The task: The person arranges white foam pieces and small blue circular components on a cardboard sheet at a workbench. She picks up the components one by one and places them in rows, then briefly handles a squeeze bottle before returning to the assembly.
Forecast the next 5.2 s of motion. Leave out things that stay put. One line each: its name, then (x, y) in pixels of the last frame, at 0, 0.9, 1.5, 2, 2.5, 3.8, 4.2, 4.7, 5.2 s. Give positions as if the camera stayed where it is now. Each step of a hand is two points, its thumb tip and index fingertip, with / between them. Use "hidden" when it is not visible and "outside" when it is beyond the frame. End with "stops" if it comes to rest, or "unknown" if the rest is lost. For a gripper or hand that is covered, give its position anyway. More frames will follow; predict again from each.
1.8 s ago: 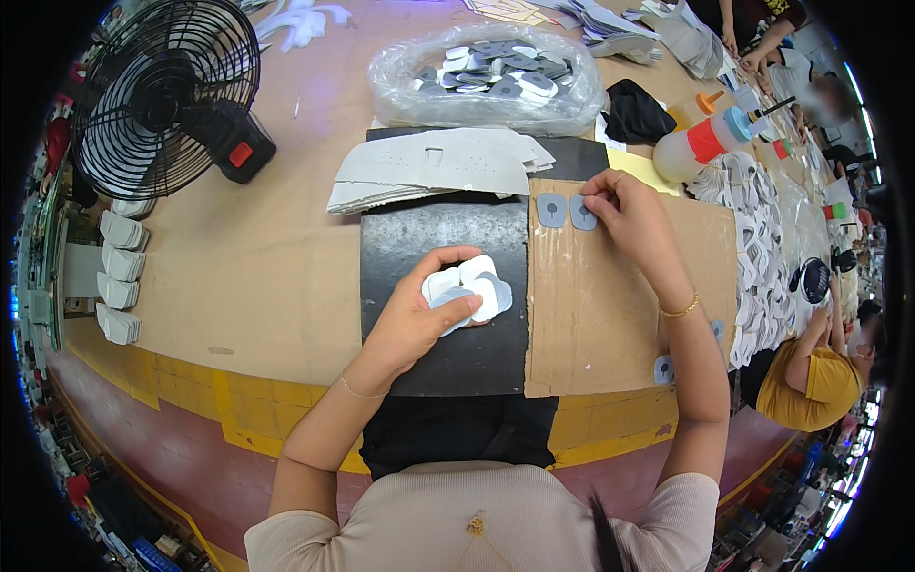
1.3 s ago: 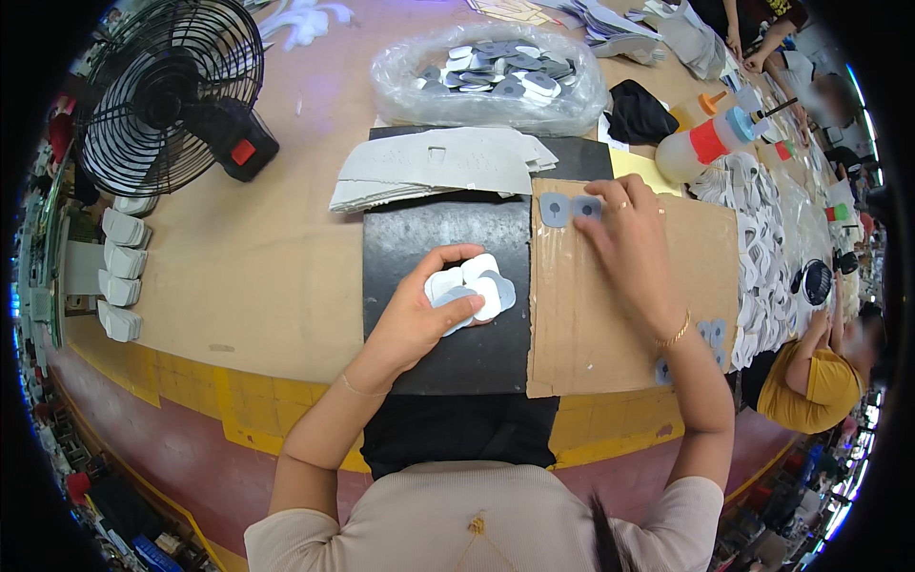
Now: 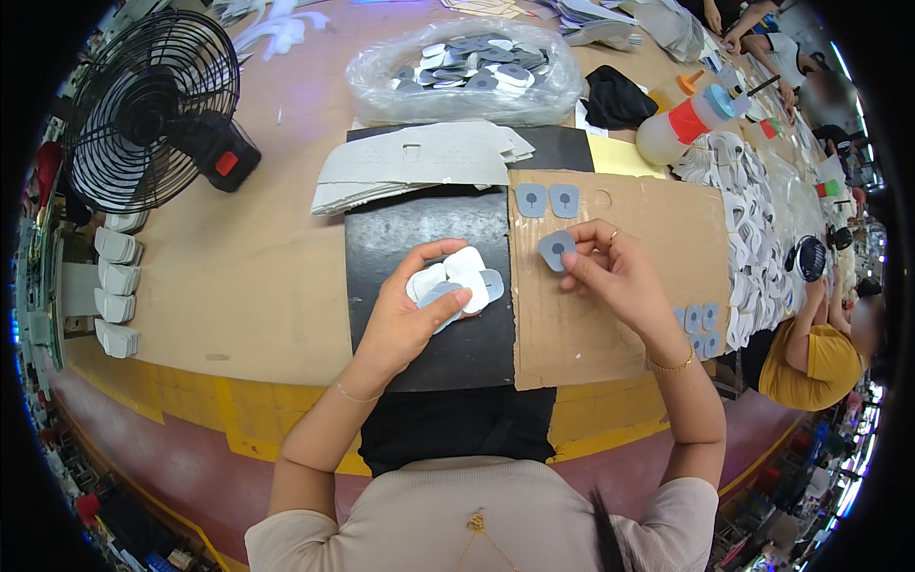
gray patch with tree mark: (556, 250) (533, 238) stops
gray patch with tree mark: (492, 285) (488, 285) (493, 288) (576, 245) (567, 240) stops
gray patch with tree mark: hidden hidden hidden hidden hidden (603, 223) (596, 200) (599, 201) (592, 206)
right hand: (565, 252)/(562, 244) (546, 237)/(547, 231) (501, 287)/(496, 261) (577, 242)/(585, 244) (572, 234)/(581, 223) (601, 220)/(601, 204) (598, 193)/(602, 183) (601, 189)/(603, 186) (592, 198)/(598, 184)

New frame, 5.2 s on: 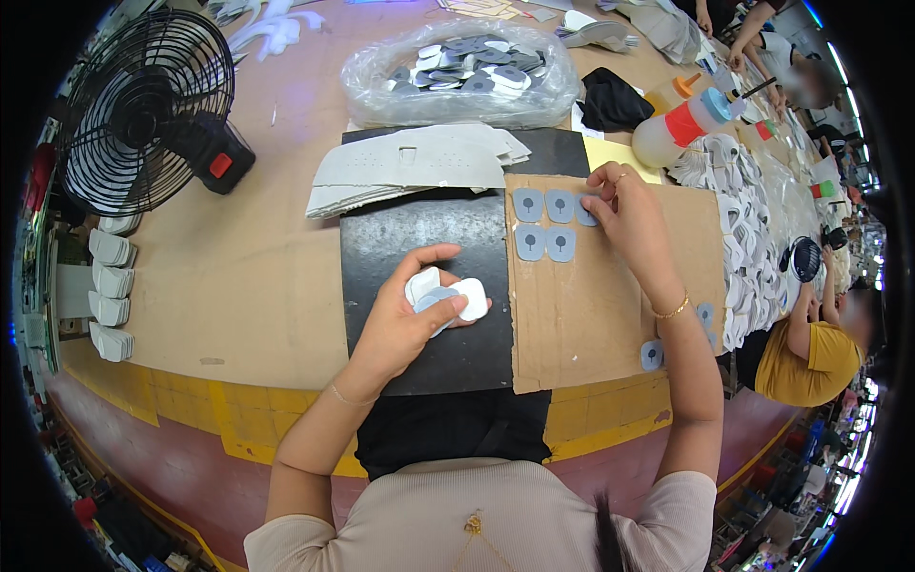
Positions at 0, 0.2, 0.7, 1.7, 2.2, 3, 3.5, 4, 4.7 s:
stack of white and gray patches: (443, 295) (439, 300) (447, 306) (448, 299) (453, 310) (440, 302) (439, 304) (443, 306) (457, 304)
gray patch with tree mark: (469, 299) (487, 303) (577, 261) (589, 244) stops
gray patch with tree mark: hidden hidden hidden (475, 303) (524, 290) (531, 283) stops
gray patch with tree mark: hidden hidden hidden hidden (476, 309) (478, 301) (479, 302) (488, 304) (565, 285)
left hand: (467, 300)/(457, 253) (473, 298)/(461, 253) (481, 307)/(474, 268) (481, 303)/(475, 263) (486, 314)/(483, 281) (476, 305)/(471, 282) (477, 309)/(474, 284) (480, 309)/(484, 284) (481, 316)/(478, 258)
right hand: (587, 201)/(594, 187) (539, 259)/(545, 252) (571, 276)/(586, 277) (596, 243)/(601, 234) (533, 286)/(535, 285) (539, 275)/(541, 255) (539, 273)/(543, 249) (520, 305)/(525, 280) (574, 282)/(574, 265)

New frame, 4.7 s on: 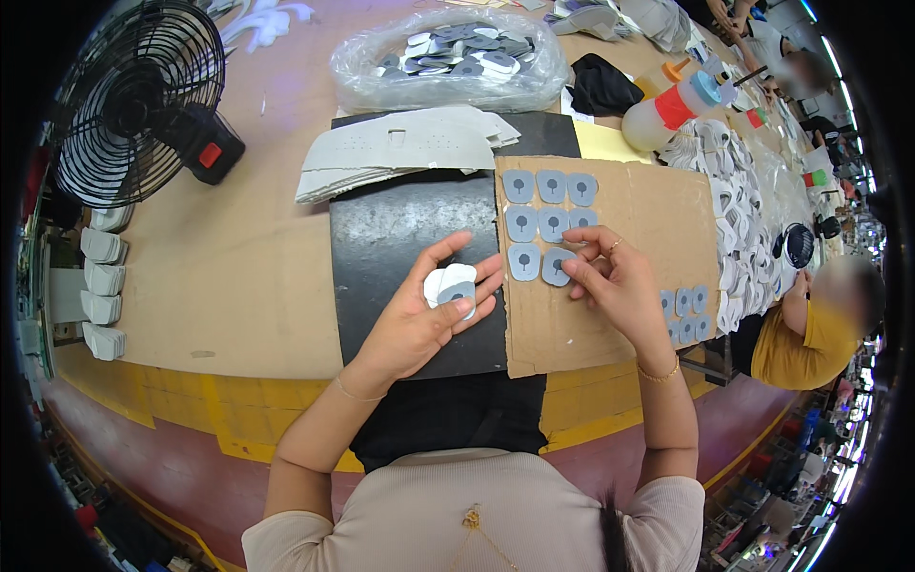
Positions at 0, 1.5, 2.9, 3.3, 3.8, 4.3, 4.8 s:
stack of white and gray patches: (449, 286) (445, 281) (450, 280) (450, 297) (460, 315) (453, 289) (454, 290)
gray patch with tree mark: (457, 299) (462, 292) (587, 262) stops
gray patch with tree mark: hidden hidden hidden (467, 298) (489, 351) (534, 306) (528, 300)
left hand: (474, 297)/(469, 240) (459, 273)/(469, 249) (455, 270)/(477, 266) (466, 279)/(481, 266) (493, 326)/(493, 309) (454, 271)/(473, 267) (459, 273)/(474, 270)
right hand: (567, 263)/(566, 246) (564, 261)/(567, 249) (594, 258)/(604, 262) (582, 264)/(590, 249) (510, 345)/(504, 330) (537, 309)/(535, 286) (531, 299)/(546, 284)

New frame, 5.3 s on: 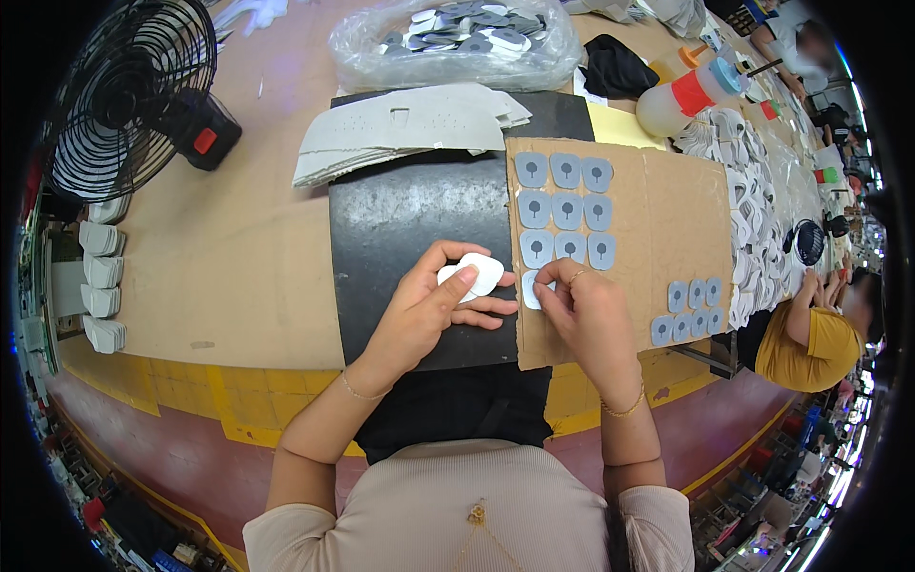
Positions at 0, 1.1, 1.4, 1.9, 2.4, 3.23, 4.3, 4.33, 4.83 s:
gray patch with tree mark: (536, 289) (501, 304) stops
gray patch with tree mark: (482, 273) (576, 293) (569, 292) (567, 292) (536, 306) stops
gray patch with tree mark: hidden (471, 299) (472, 293) (490, 294) (580, 332) (566, 305) stops
left hand: (467, 262)/(483, 255) (483, 302)/(480, 282) (484, 297)/(491, 276) (491, 298)/(494, 263) (505, 327)/(502, 308) (491, 385)/(515, 369) (524, 392)/(536, 373) (524, 387)/(534, 369) (488, 320)/(494, 307)
right hand: (541, 289)/(548, 283) (580, 281)/(586, 274) (572, 282)/(585, 278) (582, 282)/(586, 274) (565, 325)/(588, 337) (569, 297)/(579, 283) (582, 184)/(586, 166) (568, 150)/(570, 132) (435, 62)/(433, 36)

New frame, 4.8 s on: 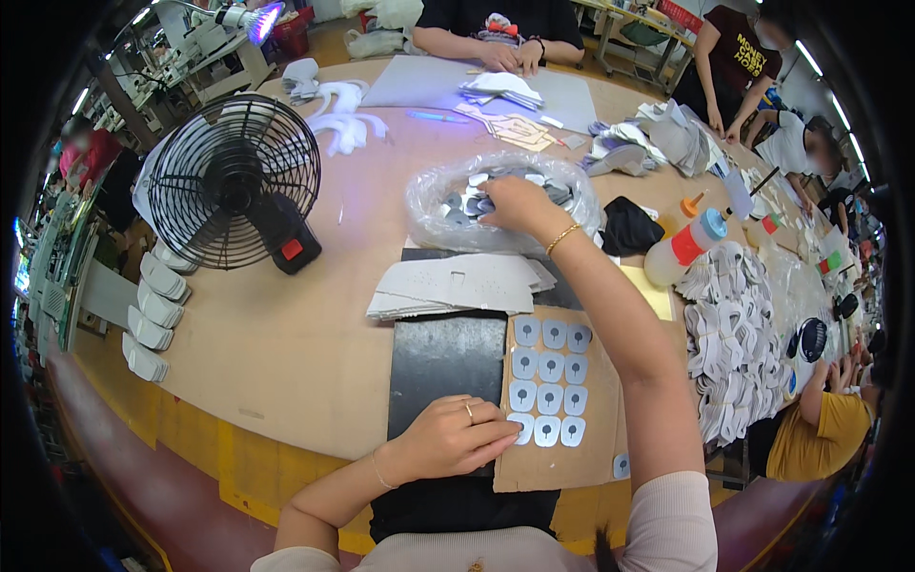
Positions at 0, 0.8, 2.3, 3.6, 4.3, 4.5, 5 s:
handful of gray and white patches: (483, 202) (497, 167) (519, 381) (504, 373) (509, 380) stops
gray patch with tree mark: hidden hidden (544, 352) (599, 334) stops
gray patch with tree mark: hidden hidden hidden (522, 353) (529, 359) (539, 365) (625, 348)
left hand: (508, 439)/(513, 429) (467, 154)/(459, 161) (529, 350)/(549, 361) (518, 345)/(533, 349) (523, 351)/(536, 358) (532, 361)/(537, 374) (533, 365)/(542, 356)
right hand: (484, 221)/(484, 195) (504, 163)/(507, 155) (535, 358)/(544, 342) (606, 328)/(607, 326) (604, 332)/(606, 323) (588, 348)/(584, 331) (619, 349)/(620, 337)

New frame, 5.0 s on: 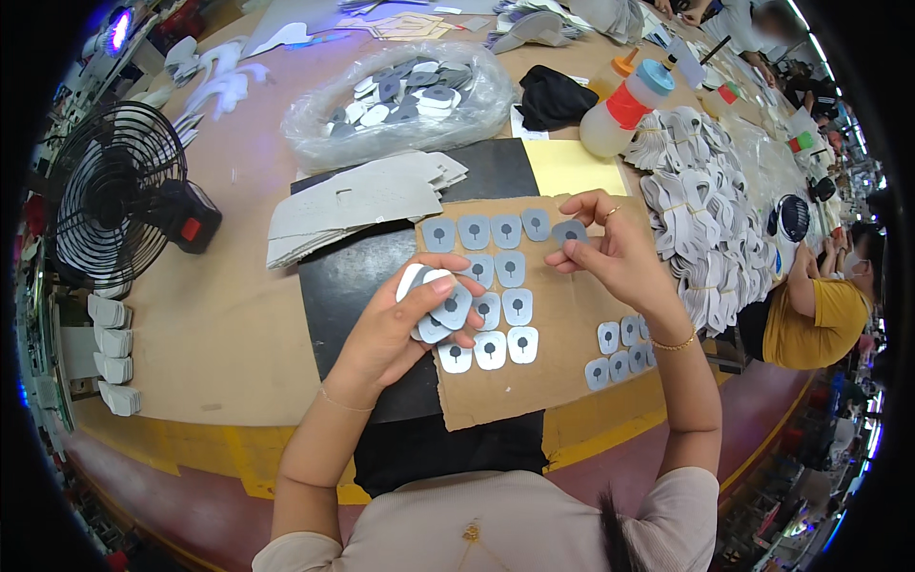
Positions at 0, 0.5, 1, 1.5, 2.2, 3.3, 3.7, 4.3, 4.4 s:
handful of gray and white patches: (432, 300) (438, 296) (435, 298) (433, 302) (440, 295) (452, 308) stops
gray patch with tree mark: (569, 236) (543, 260) stops
gray patch with tree mark: (450, 303) (463, 297) (462, 304) (528, 275) (548, 297) stops
gray patch with tree mark: hidden hidden hidden (447, 324) (468, 307) (498, 329) (584, 219) (562, 221) (560, 221)
left hand: (447, 279)/(464, 264) (467, 294)/(465, 257) (465, 296)/(460, 269) (460, 291)/(461, 269) (456, 279)/(461, 255) (484, 313)/(477, 282) (469, 297)/(465, 274) stops
right hand: (562, 238)/(560, 223) (545, 250)/(547, 239) (545, 256)/(549, 236) (527, 285)/(516, 254) (551, 289)/(560, 282) (494, 340)/(508, 317) (580, 216)/(578, 208) (561, 221)/(569, 206) (565, 223)/(573, 205)

